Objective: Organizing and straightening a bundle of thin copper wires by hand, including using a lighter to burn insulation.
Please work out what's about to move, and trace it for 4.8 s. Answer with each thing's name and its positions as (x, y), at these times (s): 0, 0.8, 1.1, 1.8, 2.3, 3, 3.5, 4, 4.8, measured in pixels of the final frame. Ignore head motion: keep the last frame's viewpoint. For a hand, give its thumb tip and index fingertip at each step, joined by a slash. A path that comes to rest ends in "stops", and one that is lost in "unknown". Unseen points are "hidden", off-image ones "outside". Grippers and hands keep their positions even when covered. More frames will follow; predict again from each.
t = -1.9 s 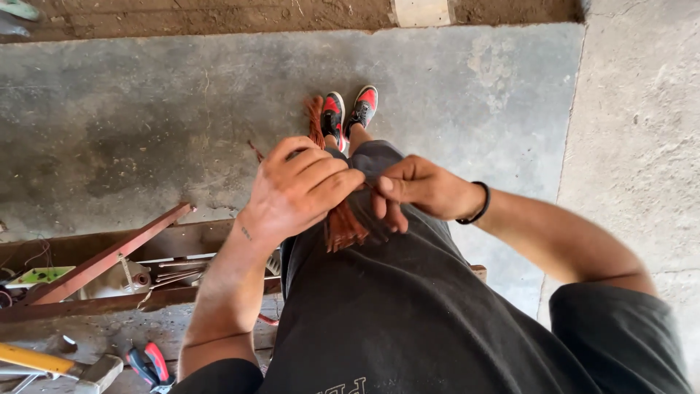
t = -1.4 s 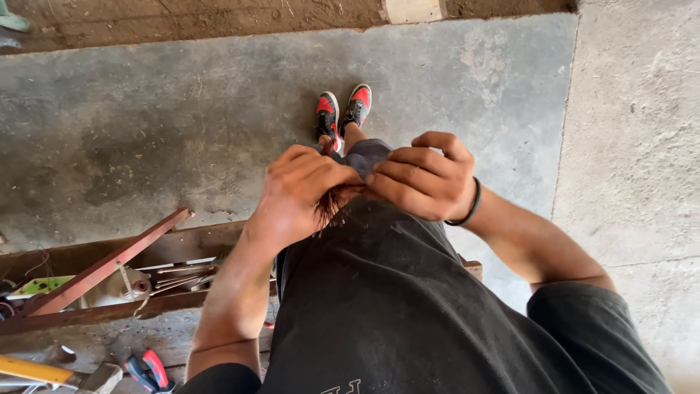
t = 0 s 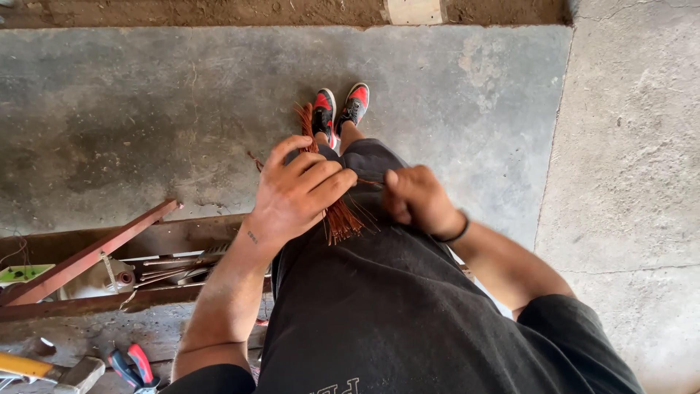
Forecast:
bundle of thin copper wires: (332, 202) (324, 199) (319, 172) (334, 148) (319, 155) (319, 157) (323, 163) (316, 161) (311, 146)
left hand: (339, 170)/(353, 177) (334, 172)/(344, 179) (343, 169)/(332, 148) (346, 165)/(341, 160) (344, 168)/(346, 161) (340, 167)/(340, 165) (345, 167)/(345, 175) (342, 166)/(346, 169) (326, 142)/(350, 190)
right hand: (386, 179)/(399, 209) (381, 198)/(379, 184) (389, 183)/(391, 203) (395, 163)/(394, 148) (362, 156)/(362, 154) (355, 160)/(356, 164) (355, 164)/(357, 161) (360, 152)/(360, 155) (367, 187)/(346, 117)

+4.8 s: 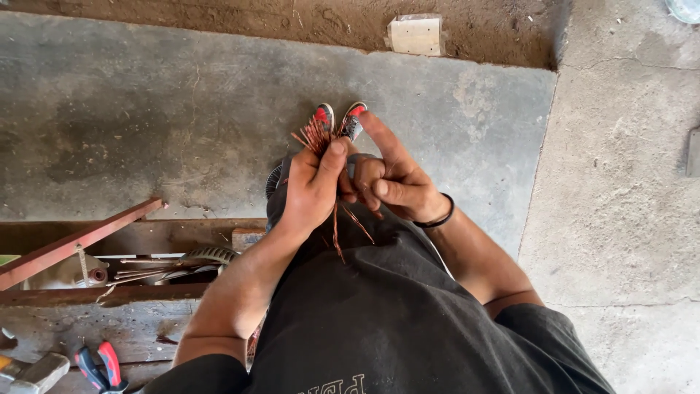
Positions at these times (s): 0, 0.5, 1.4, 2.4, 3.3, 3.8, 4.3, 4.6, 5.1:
bundle of thin copper wires: (323, 140) (329, 158) (330, 158) (327, 156) (334, 167) (322, 157) (330, 159) stops
left hand: (337, 138)/(355, 187) (363, 169)/(358, 163) (359, 170)/(356, 172) (358, 167)/(354, 161) (375, 184)/(346, 185) (349, 161)/(353, 177) (360, 164)/(357, 173) (369, 171)/(349, 179) (355, 173)/(359, 179)
right hand: (374, 184)/(359, 115) (377, 150)/(371, 142) (363, 156)/(363, 152) (385, 172)/(371, 131) (355, 181)/(356, 174) (378, 169)/(372, 166) (356, 166)/(346, 146) (349, 169)/(350, 154) (346, 163)/(345, 161)

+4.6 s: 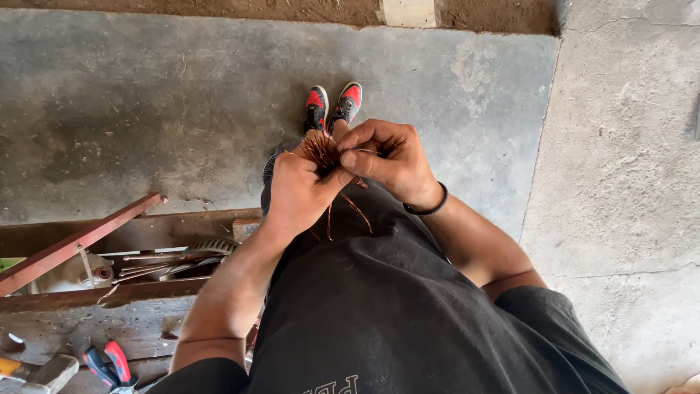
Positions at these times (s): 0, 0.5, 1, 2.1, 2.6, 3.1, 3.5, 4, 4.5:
bundle of thin copper wires: (322, 152) (321, 150) (310, 148) stops
left hand: (360, 160)/(341, 169) (345, 162)/(350, 168) (330, 149)/(336, 167) (330, 151)/(337, 151) (334, 151)/(345, 153) (338, 154)/(339, 156) (334, 149)/(337, 158) (337, 146)/(340, 154) (340, 156)/(335, 148)
right hand: (339, 158)/(340, 143) (335, 152)/(334, 150) (343, 149)/(345, 149) (334, 151)/(334, 148) (354, 140)/(350, 146) (340, 152)/(339, 144) (346, 149)/(342, 146) stops

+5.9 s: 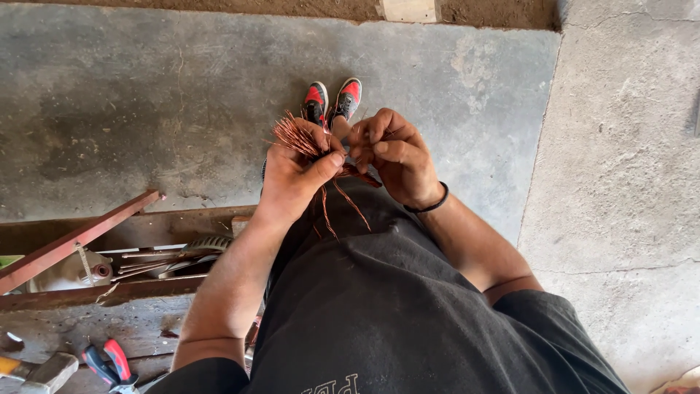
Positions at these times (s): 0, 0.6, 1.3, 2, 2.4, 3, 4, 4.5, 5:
bundle of thin copper wires: (306, 143) (313, 142) (300, 133) (307, 138) (324, 150) stops
left hand: (342, 157)/(326, 151) (342, 156)/(336, 150) (325, 141)/(335, 145) (329, 142)/(339, 144) (357, 153)/(347, 160) (344, 151)/(344, 162) (344, 148)/(336, 165) (347, 153)/(345, 156) (354, 155)/(351, 159)
right hand: (376, 145)/(376, 139) (348, 150)/(337, 126) (369, 156)/(356, 154) (375, 159)/(367, 146) (341, 163)/(343, 138) (349, 143)/(353, 143) (337, 149)/(341, 146) (349, 145)/(353, 143) (366, 142)/(366, 135)

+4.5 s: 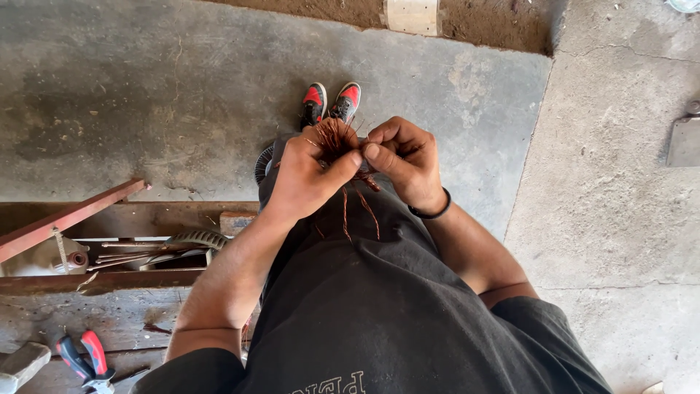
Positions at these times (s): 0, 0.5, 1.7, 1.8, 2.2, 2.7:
left hand: (363, 151)/(359, 154) (368, 154)/(365, 158) (361, 144)/(363, 151) (346, 136)/(353, 141) (372, 162)/(354, 125) (375, 173)/(359, 155)
right hand: (362, 145)/(366, 143) (379, 142)/(379, 136) (386, 149)/(374, 152) (399, 144)/(384, 156) (422, 139)/(392, 154) (449, 133)/(411, 135)

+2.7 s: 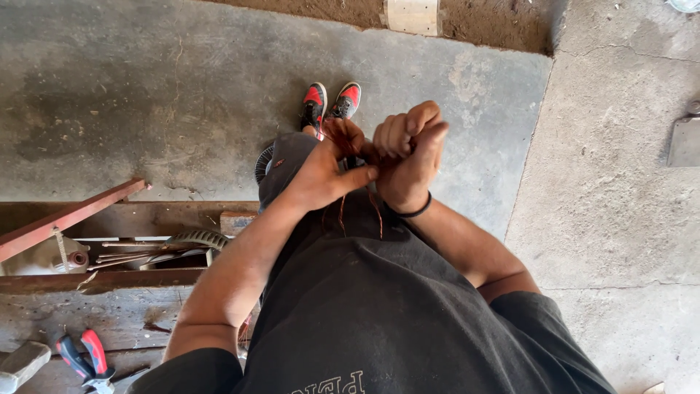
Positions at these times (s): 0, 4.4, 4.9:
bundle of thin copper wires: (341, 142) (302, 125) (305, 120)
left hand: (375, 171)/(359, 153) (332, 124)/(337, 93) (326, 113)/(341, 91)

